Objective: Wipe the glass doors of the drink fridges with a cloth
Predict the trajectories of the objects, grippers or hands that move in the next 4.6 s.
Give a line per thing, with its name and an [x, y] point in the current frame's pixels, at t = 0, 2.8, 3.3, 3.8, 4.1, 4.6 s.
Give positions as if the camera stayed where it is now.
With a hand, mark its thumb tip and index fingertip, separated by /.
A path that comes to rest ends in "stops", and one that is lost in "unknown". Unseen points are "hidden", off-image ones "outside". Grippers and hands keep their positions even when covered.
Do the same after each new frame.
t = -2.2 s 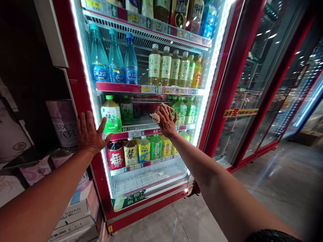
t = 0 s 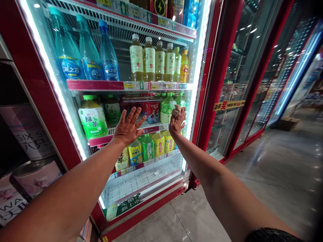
beige cleaning cloth: [177, 112] hidden hidden [192, 100] [176, 103] [176, 101]
left hand: [142, 131]/[147, 116] [162, 129]/[167, 115] [163, 131]/[166, 115] [163, 133]/[166, 115] stops

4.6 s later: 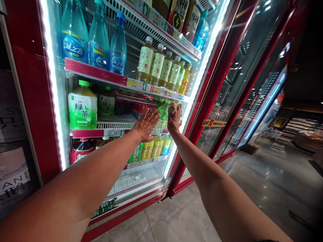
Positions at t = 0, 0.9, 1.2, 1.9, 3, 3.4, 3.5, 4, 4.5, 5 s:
beige cleaning cloth: [174, 109] [166, 107] [157, 109] [144, 111] [129, 112] [124, 110] [123, 109] [116, 104] [108, 97] [97, 98]
left hand: [153, 137]/[160, 119] [141, 129]/[150, 119] [136, 128]/[146, 118] [125, 128]/[134, 117] [108, 129]/[117, 116] [103, 130]/[113, 116] [101, 131]/[111, 116] [92, 131]/[100, 116] [85, 132]/[89, 108] [82, 132]/[74, 103]
right hand: [169, 112]/[174, 105] [160, 112]/[163, 102] [152, 114]/[153, 103] [142, 119]/[138, 107] [127, 120]/[121, 110] [122, 118]/[114, 108] [121, 117]/[113, 107] [114, 116]/[105, 105] [105, 111]/[97, 97] [91, 112]/[83, 98]

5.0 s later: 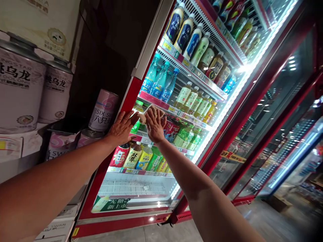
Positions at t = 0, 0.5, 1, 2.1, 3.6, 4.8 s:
beige cleaning cloth: [152, 116] [141, 119] [132, 120] [138, 96] [163, 112] [170, 121]
left hand: [135, 135]/[139, 116] [131, 135]/[132, 112] [127, 133]/[127, 109] [124, 117]/[127, 100] [137, 123]/[137, 102] [138, 126]/[138, 103]
right hand: [146, 124]/[144, 114] [137, 126]/[133, 116] [130, 126]/[125, 117] [136, 106]/[131, 96] [157, 118]/[155, 109] [165, 124]/[165, 116]

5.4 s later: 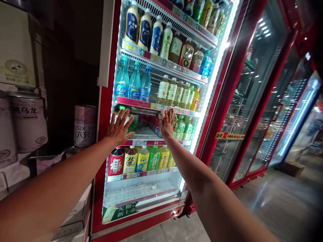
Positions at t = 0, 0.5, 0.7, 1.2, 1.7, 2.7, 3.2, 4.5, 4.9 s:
beige cleaning cloth: [167, 116] [165, 117] [177, 117] [175, 119] [177, 121] [186, 120] [193, 117] [201, 125] [204, 128]
left hand: [134, 132]/[133, 116] [137, 134]/[138, 118] [144, 132]/[146, 116] [159, 132]/[158, 114] [163, 131]/[164, 112] [173, 122]/[167, 108] [174, 121]/[168, 114] [186, 119]/[174, 111] [185, 124]/[176, 111]
right hand: [162, 120]/[164, 112] [163, 122]/[162, 114] [170, 123]/[171, 115] [170, 127]/[170, 117] [174, 126]/[173, 116] [181, 125]/[185, 116] [189, 121]/[192, 115] [200, 128]/[197, 123] [202, 132]/[199, 127]

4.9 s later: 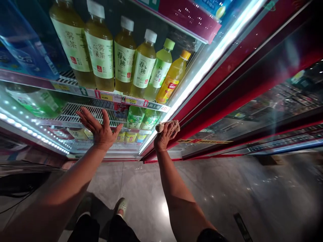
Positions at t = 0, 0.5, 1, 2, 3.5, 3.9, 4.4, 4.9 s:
beige cleaning cloth: [168, 127] [174, 121] [179, 116] [171, 115] [142, 117] [136, 117] [129, 116] [125, 114]
left hand: [123, 125]/[104, 106] [140, 128]/[135, 111] [139, 125]/[137, 110] [137, 127]/[139, 114] [114, 128]/[111, 113] [105, 125]/[93, 108] [101, 126]/[93, 111] [94, 128]/[86, 111]
right hand: [161, 132]/[164, 123] [166, 128]/[171, 116] [170, 123]/[173, 112] [160, 122]/[161, 113] [137, 124]/[132, 116] [130, 122]/[127, 114] [122, 122]/[118, 114] [118, 121]/[114, 112]

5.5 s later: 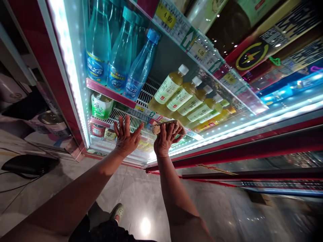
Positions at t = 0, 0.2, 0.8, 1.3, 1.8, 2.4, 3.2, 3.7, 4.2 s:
beige cleaning cloth: [168, 128] [161, 134] [156, 131] [152, 127] [146, 121] [137, 119] [129, 110] [124, 108] [110, 111]
left hand: [139, 135]/[143, 124] [136, 134]/[140, 123] [128, 131]/[129, 117] [124, 127]/[123, 114] [118, 125]/[118, 111] [111, 122]/[110, 106] [98, 119]/[90, 101] [95, 121]/[87, 102] [95, 123]/[89, 102]
right hand: [160, 134]/[159, 125] [154, 138]/[153, 130] [149, 135]/[148, 127] [144, 132]/[145, 123] [137, 127]/[136, 118] [128, 126]/[127, 117] [123, 121]/[118, 110] [117, 119]/[109, 108] [104, 122]/[94, 111]

